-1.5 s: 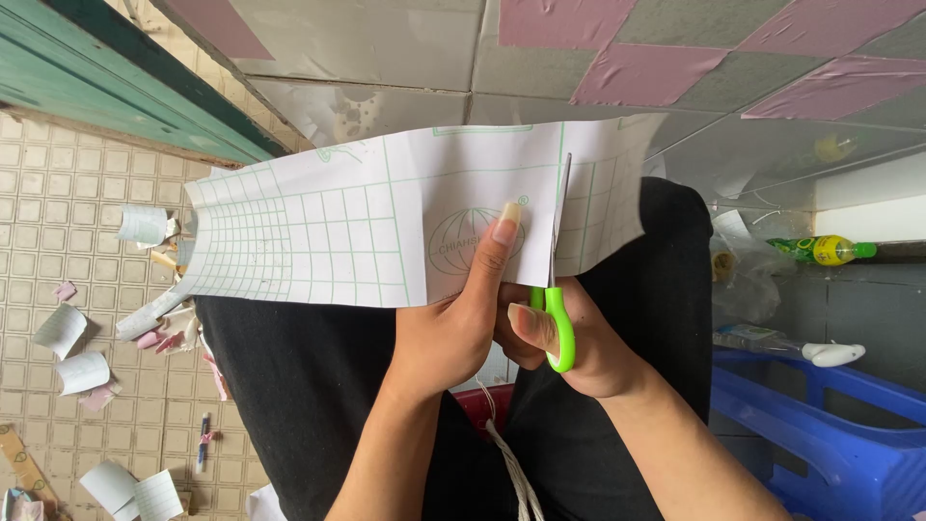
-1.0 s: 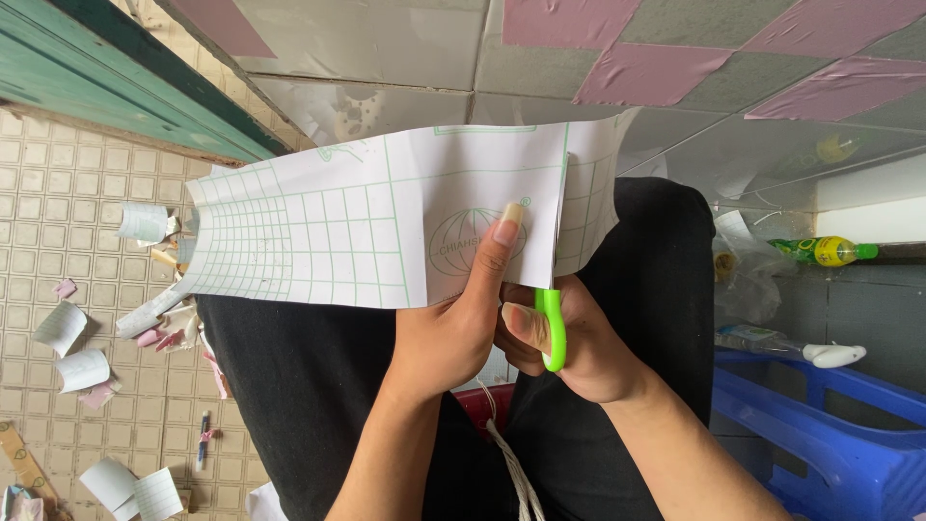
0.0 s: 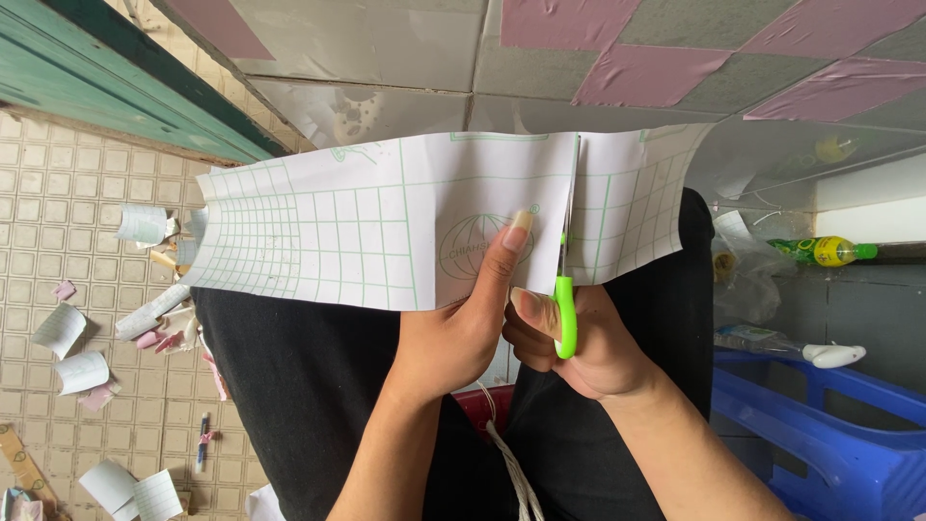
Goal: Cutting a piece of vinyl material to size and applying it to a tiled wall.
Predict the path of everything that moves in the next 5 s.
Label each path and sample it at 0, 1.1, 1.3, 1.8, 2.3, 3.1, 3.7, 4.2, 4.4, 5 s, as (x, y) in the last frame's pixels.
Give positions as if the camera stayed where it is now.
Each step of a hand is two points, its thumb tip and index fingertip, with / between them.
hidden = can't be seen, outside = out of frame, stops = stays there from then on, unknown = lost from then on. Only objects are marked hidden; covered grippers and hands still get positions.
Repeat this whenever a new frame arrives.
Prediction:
vinyl strip with green grid backing: (427, 223) (433, 223) (434, 223) (426, 221) (493, 217) (531, 248) (538, 247) (548, 250) (563, 259) (506, 277)
green-handled scissors: (564, 258) (582, 242) (584, 242) (609, 231) (634, 247) outside outside (814, 362) (739, 339) (368, 231)
left hand: (523, 238)/(529, 225) (532, 242)/(545, 203) (537, 240)/(549, 198) (547, 247)/(558, 228) (520, 238)/(518, 186) (560, 247)/(515, 200) (559, 255)/(523, 237) (557, 249)/(541, 213) (563, 248)/(549, 211) (564, 282)/(549, 236)
right hand: (514, 295)/(550, 340) (532, 276)/(546, 311) (528, 283)/(528, 291) (553, 262)/(577, 301) (551, 266)/(554, 250) outside outside unknown

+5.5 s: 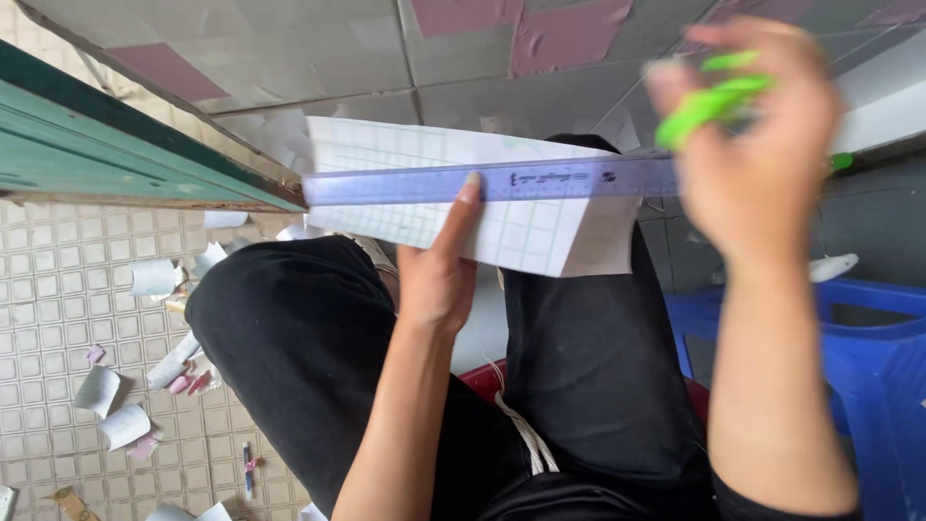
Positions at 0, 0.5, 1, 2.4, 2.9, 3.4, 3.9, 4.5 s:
vinyl strip with green grid backing: (470, 200) (396, 193) (346, 172) (304, 164) (310, 174) (287, 181) (292, 158) (337, 150)
green-handled scissors: (716, 101) (723, 124) (623, 137) (539, 103) (537, 90) (523, 119) (553, 96) (555, 96)
translucent blue ruler: (492, 182) (395, 176) (346, 172) (301, 158) (318, 178) (319, 231) (328, 206) (356, 211)
left hand: (474, 188)/(463, 161) (379, 183)/(347, 146) (381, 174)/(362, 134) (354, 166)/(326, 122) (375, 178)/(340, 144) (334, 175)/(336, 141) (384, 178)/(369, 173) (404, 203)/(407, 192)
right hand: (649, 75)/(692, 89) (601, 155)/(690, 182) (530, 162)/(612, 174) (494, 182)/(548, 165) (498, 172)/(536, 152) (500, 184)/(526, 163) (514, 153)/(549, 151) (530, 172)/(560, 146)

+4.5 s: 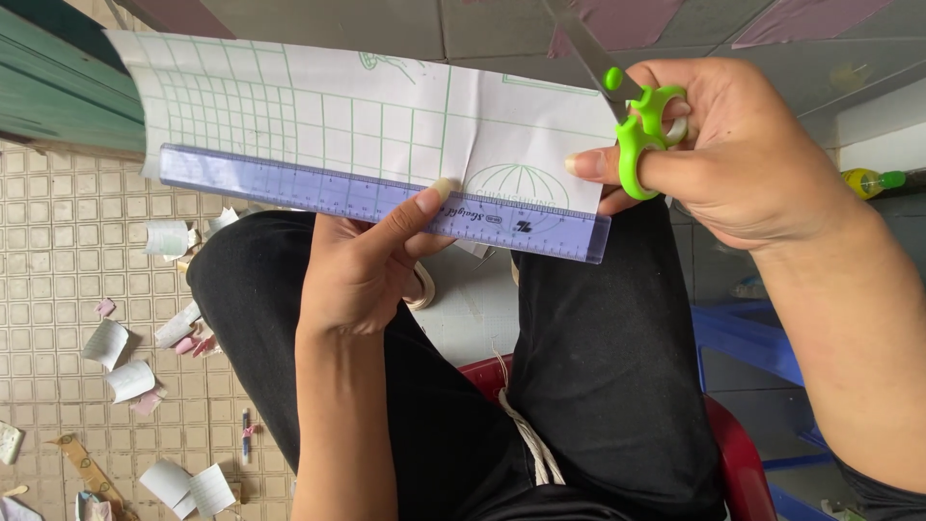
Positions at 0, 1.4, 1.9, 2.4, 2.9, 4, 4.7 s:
vinyl strip with green grid backing: (369, 133) (374, 137) (374, 137) (413, 137) (525, 167) (596, 211) (548, 216)
green-handled scissors: (619, 93) (622, 125) (615, 140) (722, 121) (830, 175) (845, 264) (808, 216)
translucent blue ruler: (383, 201) (372, 193) (368, 193) (416, 197) (532, 221) (591, 257) (557, 258)
left hand: (436, 197)/(440, 185) (426, 181)/(426, 186) (399, 174)/(413, 170) (365, 183)/(408, 207) (474, 207)/(511, 224) (584, 259)/(592, 272) (566, 253)/(570, 255)
right hand: (578, 176)/(617, 150) (575, 189)/(643, 172) (574, 202)/(659, 182) (643, 197)/(707, 170) (739, 228)/(818, 202) (779, 254)/(828, 239) (740, 252)/(800, 232)

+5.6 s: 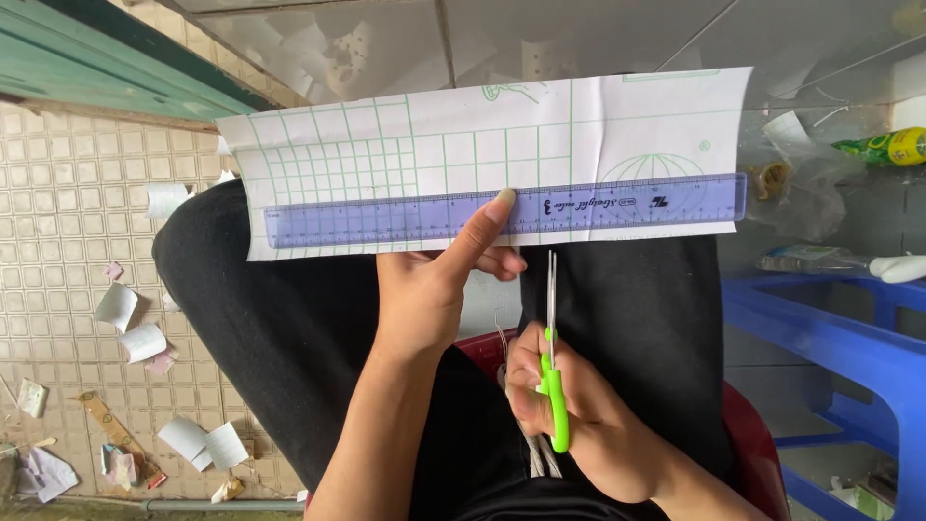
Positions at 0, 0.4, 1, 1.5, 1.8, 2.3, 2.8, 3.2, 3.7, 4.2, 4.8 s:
vinyl strip with green grid backing: (492, 166) (506, 172) (505, 164) (511, 162) (510, 162) (506, 158) (511, 168) (543, 174) (626, 158) (599, 156) (603, 163)
green-handled scissors: (551, 355) (562, 332) (563, 310) (566, 307) (563, 305) (559, 314) (862, 353) (863, 208) (901, 252) (738, 298) (537, 354)
translucent blue ruler: (506, 211) (518, 220) (518, 211) (524, 209) (522, 207) (520, 205) (545, 217) (560, 221) (650, 208) (642, 204) (647, 210)
left hand: (507, 208)/(505, 217) (516, 216)/(503, 243) (517, 206)/(499, 237) (522, 204)/(505, 229) (523, 202)/(506, 228) (521, 198)/(506, 217) (536, 211)/(530, 231) (552, 220)/(550, 237) (487, 203)/(500, 204) (478, 197)/(501, 194) (488, 201)/(495, 193)
right hand: (509, 388)/(542, 387) (516, 376)/(547, 371) (520, 353)/(551, 352) (535, 348)/(553, 351) (509, 350)/(550, 344) (518, 370)/(548, 351) (768, 356)/(797, 341) (757, 218)/(754, 202) (839, 201)/(887, 207) (760, 337)/(811, 320) (492, 390)/(535, 395)

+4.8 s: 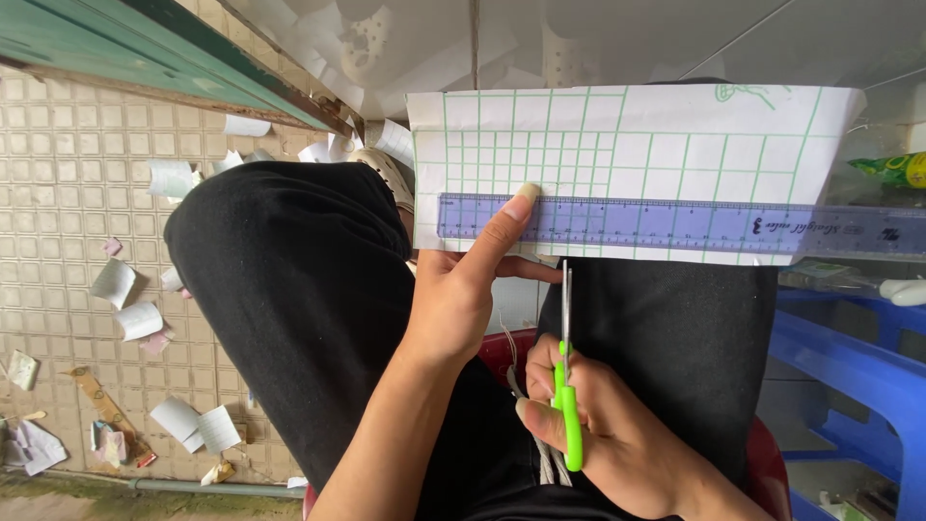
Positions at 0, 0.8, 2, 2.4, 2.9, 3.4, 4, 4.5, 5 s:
vinyl strip with green grid backing: (651, 174) (653, 172) (653, 168) (651, 169) (653, 172) (650, 176) (665, 194) (670, 195) (665, 190)
green-handled scissors: (564, 365) (574, 329) (571, 318) (755, 425) outside (912, 288) (902, 290) (915, 242) (916, 193)
translucent blue ruler: (694, 226) (707, 226) (709, 223) (704, 221) (710, 227) (713, 225) (629, 231) (448, 225) (433, 221)
left hand: (528, 206)/(532, 197) (544, 202)/(561, 223) (541, 197)/(550, 216) (540, 204)/(562, 202) (540, 207)/(550, 208) (547, 212)/(558, 210) (585, 236)/(594, 225) (588, 236)/(597, 228) (575, 231)/(605, 242)
right hand: (518, 400)/(558, 406) (532, 374)/(557, 383) (515, 364)/(561, 366) (745, 511)/(741, 467) outside outside (883, 230)/(881, 254) (805, 204)/(828, 169) (828, 176)/(834, 226)

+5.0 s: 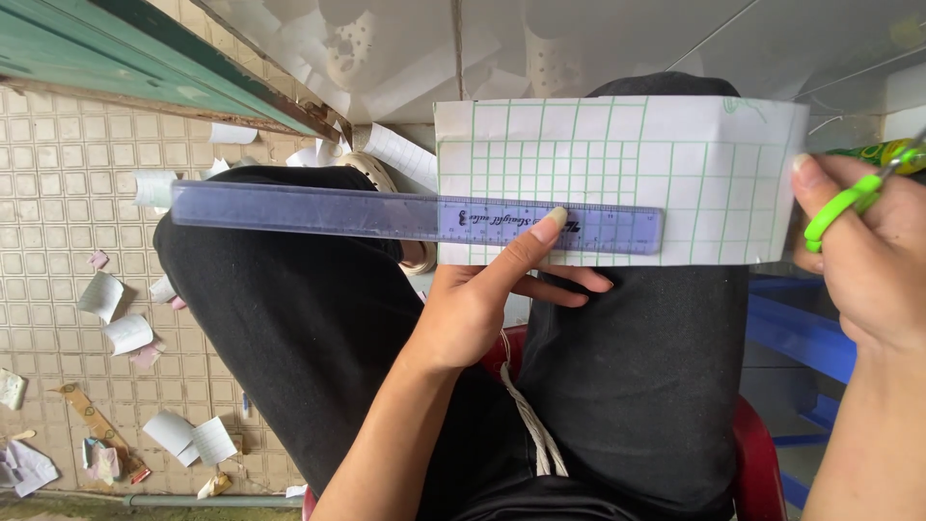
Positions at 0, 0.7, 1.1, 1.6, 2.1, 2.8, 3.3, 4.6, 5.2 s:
vinyl strip with green grid backing: (644, 181) (679, 199) (676, 186) (679, 172) (652, 164) (621, 167) (605, 166) (534, 202) (637, 256)
green-handled scissors: (880, 177) (893, 220) (899, 241) (901, 248) (808, 212) (622, 140) (609, 120) (640, 307) hidden
translucent blue ruler: (420, 217) (453, 212) (408, 185) (361, 180) (386, 175) (390, 181) (395, 209) (480, 249) hidden
left hand: (557, 222)/(587, 233) (549, 221)/(583, 233) (534, 210)/(554, 224) (505, 190)/(424, 114) (530, 194)/(464, 146) (535, 197)/(465, 161) (543, 212)/(447, 116) (533, 280)/(458, 256) (589, 279)/(578, 256)
right hand: (798, 163)/(806, 211) (847, 186)/(840, 190) (890, 182)/(872, 162) (891, 200)/(893, 185) unknown

